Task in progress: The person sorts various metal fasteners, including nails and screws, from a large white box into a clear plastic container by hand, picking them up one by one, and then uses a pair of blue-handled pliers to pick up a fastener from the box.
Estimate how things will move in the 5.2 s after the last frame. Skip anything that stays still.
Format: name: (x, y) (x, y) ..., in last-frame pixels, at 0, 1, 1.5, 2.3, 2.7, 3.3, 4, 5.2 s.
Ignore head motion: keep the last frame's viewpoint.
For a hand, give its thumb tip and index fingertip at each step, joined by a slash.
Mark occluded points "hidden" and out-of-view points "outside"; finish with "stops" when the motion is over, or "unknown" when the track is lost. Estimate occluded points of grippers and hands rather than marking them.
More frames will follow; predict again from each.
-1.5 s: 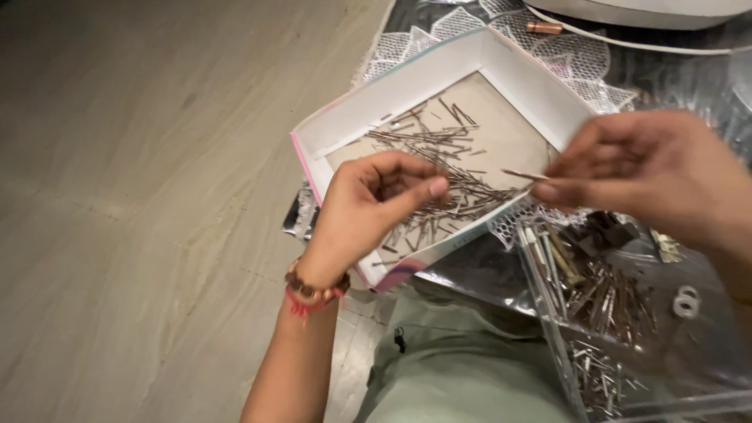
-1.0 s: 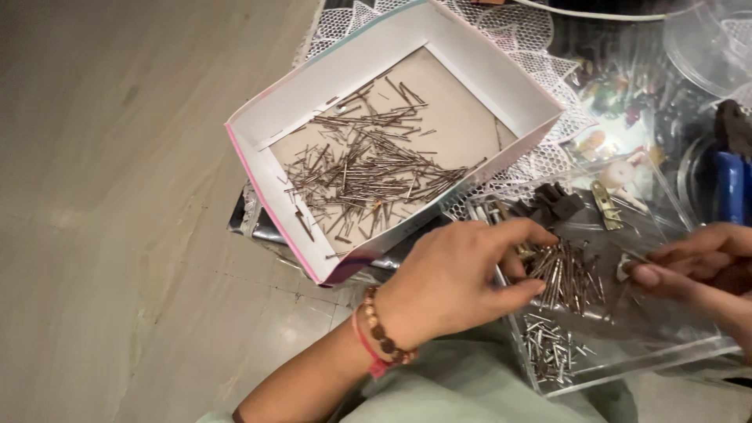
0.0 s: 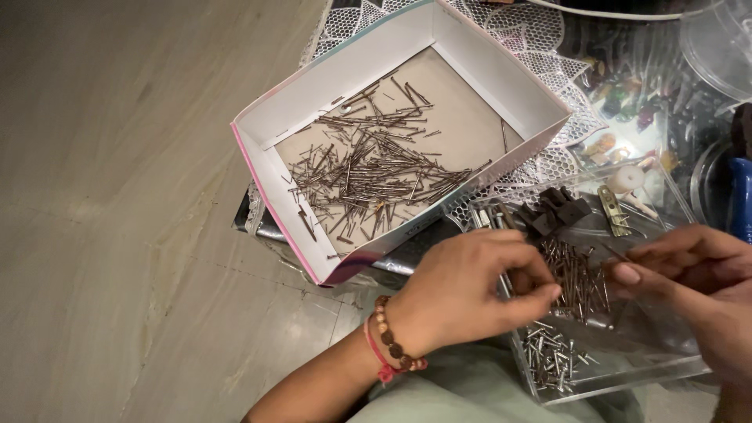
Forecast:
long steel nail: (617, 254) (555, 271) (552, 275) hidden hidden hidden hidden hidden
left hand: (554, 300)/(537, 293) (515, 280)/(499, 273) (533, 295)/(521, 283) (541, 287)/(525, 277) (551, 287)/(536, 264) (501, 257)/(491, 242) (366, 172)/(362, 157) (365, 189)/(357, 179)
right hand: (628, 270)/(635, 256) (576, 278)/(570, 261) (599, 288)/(572, 271) (601, 275)/(585, 249) (597, 282)/(596, 266) (584, 250)/(576, 229) (409, 153)/(412, 141) (402, 191)/(402, 174)

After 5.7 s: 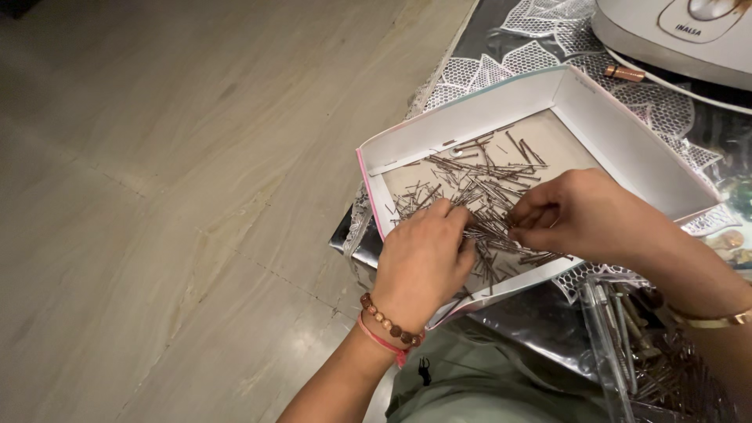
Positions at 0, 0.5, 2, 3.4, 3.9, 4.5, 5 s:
small bunch of steel nails: (510, 223) (513, 221) (598, 242) (684, 380) (688, 398) (695, 393) (711, 392)
left hand: (470, 243)/(458, 230) (506, 222)/(489, 208) (481, 205)/(478, 210) (685, 371)/(656, 360) (709, 383)/(680, 374) (712, 400)/(707, 383) (712, 380)/(668, 366)
right hand: (513, 243)/(513, 223) (518, 237)/(510, 224) (615, 232)/(598, 237) (686, 405)/(685, 388) outside/(694, 399) outside/(700, 402) outside/(749, 399)

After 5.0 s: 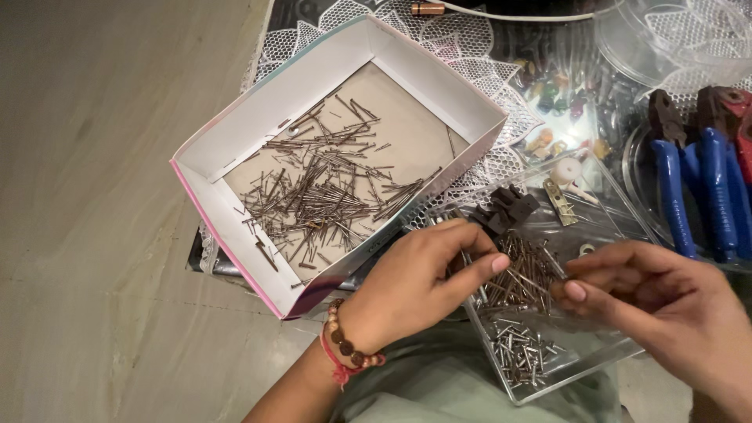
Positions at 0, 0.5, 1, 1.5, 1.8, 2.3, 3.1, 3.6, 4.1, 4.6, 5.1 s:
small bunch of steel nails: (548, 273) (533, 263) (526, 268) hidden hidden hidden hidden hidden hidden hidden hidden
small silver washer: (293, 129) (293, 129) (293, 129) (293, 129) (293, 129) (293, 129) (293, 129) (307, 122) (325, 113) (346, 103) hidden
left hand: (502, 266)/(484, 265) (518, 251)/(494, 239) (515, 250)/(502, 236) (496, 269)/(483, 244) (362, 184)/(357, 170) (346, 183)/(339, 172) (344, 183)/(336, 173) (344, 187)/(334, 178) (345, 189)/(332, 181) (354, 193)/(337, 193) (353, 190)/(337, 187)
right hand: (580, 291)/(575, 267) (558, 292)/(556, 272) (542, 294)/(540, 274) (554, 297)/(547, 276) (519, 248)/(504, 229) (380, 146)/(384, 122) (349, 144)/(346, 127) (305, 131)/(314, 116) (307, 123)/(317, 115) (365, 93)/(366, 93) (488, 139)/(491, 136)

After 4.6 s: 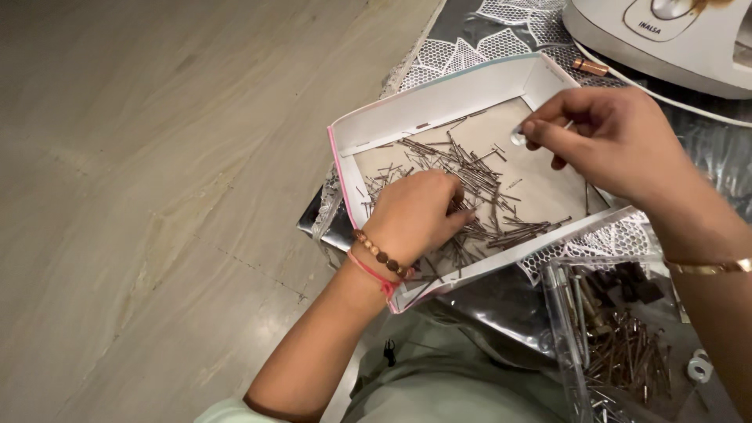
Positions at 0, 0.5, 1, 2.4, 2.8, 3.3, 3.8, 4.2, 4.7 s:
few thin steel nails: hidden hidden hidden hidden hidden (462, 215) (461, 215) (468, 219) (480, 212)
left hand: (469, 219)/(448, 212) (468, 217)/(449, 207) (468, 218)/(453, 208) (430, 227)/(414, 211) (434, 228)/(422, 208) (436, 233)/(426, 212) (438, 234)/(428, 212) (439, 238)/(427, 216) (458, 226)/(446, 215)
right hand: (531, 133)/(526, 132) (628, 217)/(626, 215) (707, 294)/(703, 288) (469, 227)/(472, 212) (469, 226)/(474, 213) (465, 233)/(472, 219) (472, 231)/(473, 221) (473, 232)/(479, 227) (491, 219)/(491, 216)

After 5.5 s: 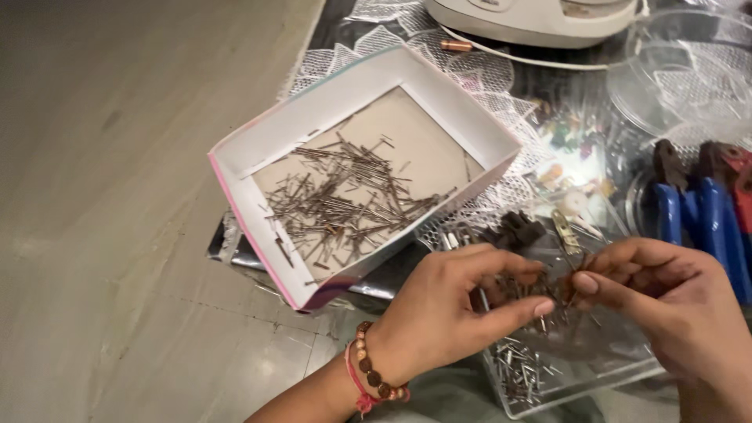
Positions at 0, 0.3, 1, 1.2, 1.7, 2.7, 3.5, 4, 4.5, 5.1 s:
few thin steel nails: (571, 273) (568, 287) (567, 280) (549, 285) (533, 286) (535, 287) hidden hidden hidden hidden
left hand: (544, 313)/(533, 274) (550, 340)/(543, 311) (499, 298)/(505, 288) (508, 298)/(521, 264) (506, 292)/(523, 244) (495, 307)/(512, 276) (381, 223)/(381, 195) (346, 208)/(338, 195) (370, 202)/(361, 191) (364, 204)/(357, 201)
right hand: (588, 282)/(586, 272) (589, 299)/(589, 288) (586, 296)/(586, 288) (570, 308)/(577, 296) (548, 311)/(556, 299) (555, 293)/(551, 282) (494, 223)/(491, 203) (390, 181)/(398, 172) (407, 177)/(417, 174) (399, 197)/(417, 189)

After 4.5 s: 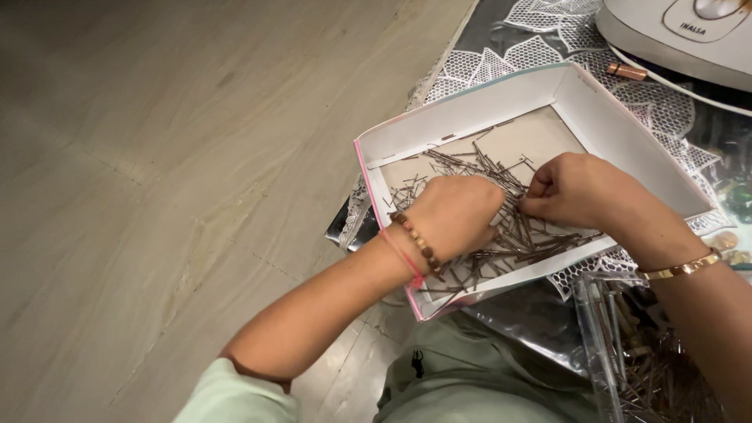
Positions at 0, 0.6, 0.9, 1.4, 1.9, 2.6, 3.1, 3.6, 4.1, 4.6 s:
pinch of dark nails: hidden (502, 224) (516, 225) (607, 202) (640, 354) hidden hidden hidden hidden hidden
thin steel nail: hidden hidden hidden hidden hidden hidden hidden hidden (452, 205) (473, 181)
left hand: (487, 229)/(479, 215) (482, 231)/(474, 226) (484, 247)/(482, 241) (525, 268)/(512, 243) (653, 407)/(638, 378) (520, 258)/(505, 241) (453, 208)/(441, 195) (447, 216)/(438, 199) stops
right hand: (528, 210)/(538, 208) (517, 229)/(536, 225) (528, 232)/(538, 224) (626, 230)/(637, 235) (658, 371)/(664, 378) (631, 272)/(642, 263) (472, 165)/(485, 155) (471, 191)/(479, 181) (465, 214)/(449, 196) (485, 195)/(489, 184)

